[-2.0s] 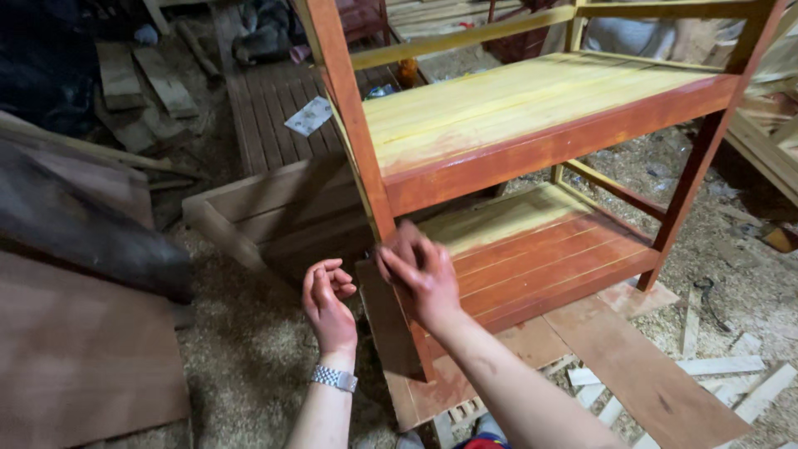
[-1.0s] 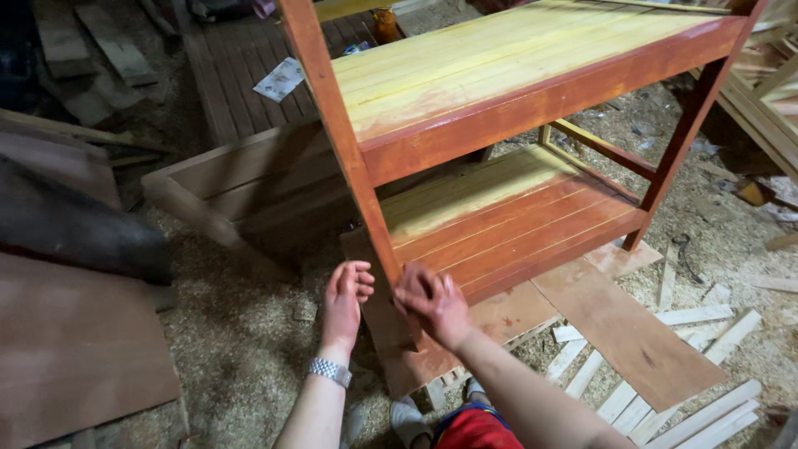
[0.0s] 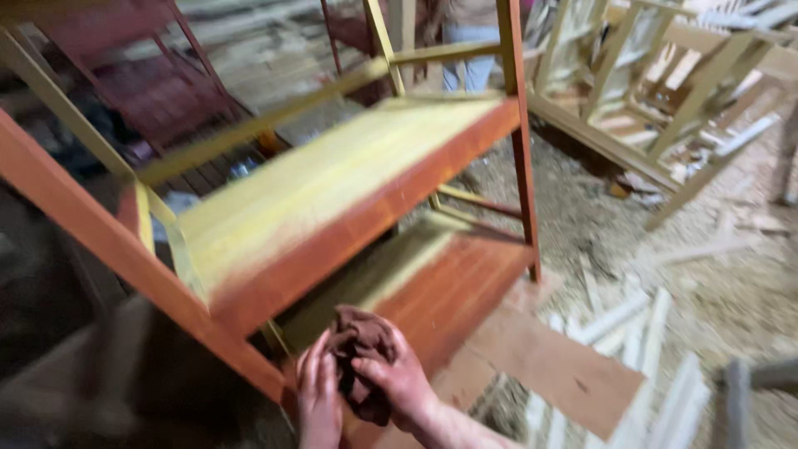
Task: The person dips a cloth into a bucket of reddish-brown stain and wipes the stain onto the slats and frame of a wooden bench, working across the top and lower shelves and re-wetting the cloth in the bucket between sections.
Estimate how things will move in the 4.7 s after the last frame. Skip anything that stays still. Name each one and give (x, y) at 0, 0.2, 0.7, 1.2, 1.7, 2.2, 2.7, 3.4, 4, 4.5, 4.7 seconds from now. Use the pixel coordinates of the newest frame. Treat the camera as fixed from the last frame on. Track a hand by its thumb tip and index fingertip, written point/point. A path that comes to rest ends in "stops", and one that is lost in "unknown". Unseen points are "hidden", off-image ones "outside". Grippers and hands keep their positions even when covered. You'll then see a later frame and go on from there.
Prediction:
reddish-brown stained cloth: (362, 359) (322, 300) (343, 255) (513, 157) (466, 181) (478, 169) (480, 177) (535, 130) (533, 112) (445, 179) (503, 146)
left hand: (324, 358)/(319, 338) (278, 357)/(298, 341) (264, 345)/(302, 336) (323, 305)/(353, 297) (344, 269)/(376, 268) (359, 257)/(391, 261) (354, 264)/(389, 266) (344, 265)/(380, 267) (351, 264)/(385, 265) (364, 260)/(394, 265) (353, 263)/(385, 265)
right hand: (352, 356)/(358, 310) (314, 341)/(330, 285) (337, 271)/(354, 241) (514, 165)/(532, 139) (474, 195)/(467, 175) (474, 193)/(472, 161) (483, 195)/(481, 162) (515, 155)/(520, 132) (520, 128)/(547, 101) (454, 205)/(457, 178) (506, 159)/(530, 139)

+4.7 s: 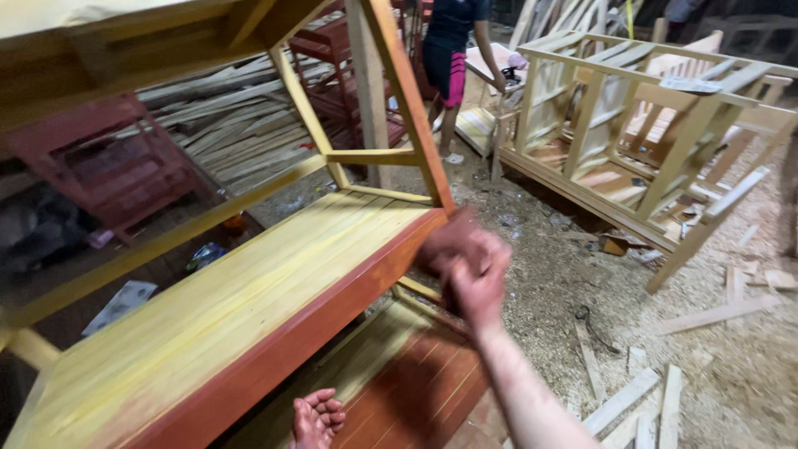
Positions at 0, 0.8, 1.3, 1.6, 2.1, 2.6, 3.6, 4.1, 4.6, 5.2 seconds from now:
reddish-brown stained cloth: (449, 246) (329, 337) (331, 308) outside outside (5, 433) (2, 396) outside outside outside
left hand: (293, 379)/(335, 374) (254, 421)/(268, 401) outside outside outside outside/(20, 422) outside outside outside outside
right hand: (452, 260)/(479, 237) (338, 363)/(334, 322) (316, 342)/(335, 298) outside outside outside outside/(29, 308) outside outside outside

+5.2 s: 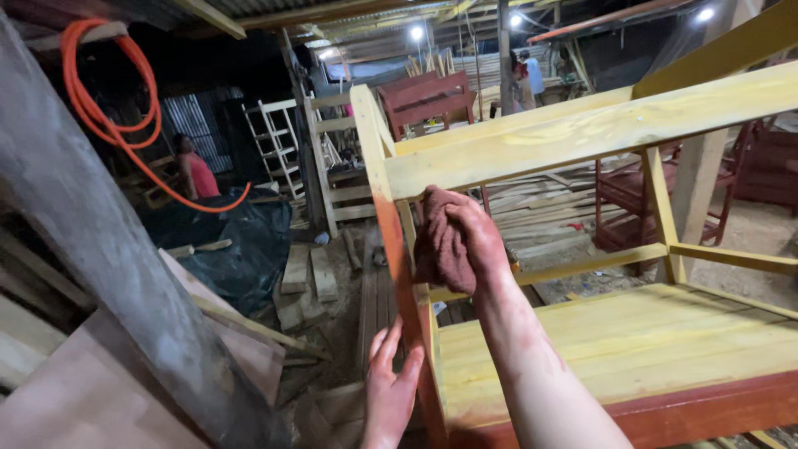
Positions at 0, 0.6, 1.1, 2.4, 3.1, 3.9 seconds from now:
reddish-brown stained cloth: (443, 243) (427, 382) (388, 228) (544, 434) (448, 399) (452, 392)
left hand: (418, 348)/(398, 320) (359, 366)/(377, 342) (348, 400)/(376, 380) (501, 431)/(506, 420) (429, 443)/(416, 424) (437, 437)/(422, 421)
right hand: (445, 207)/(430, 192) (417, 405)/(430, 351) (386, 254)/(380, 205) (572, 442)/(564, 392) (438, 409)/(427, 378) (454, 413)/(446, 386)

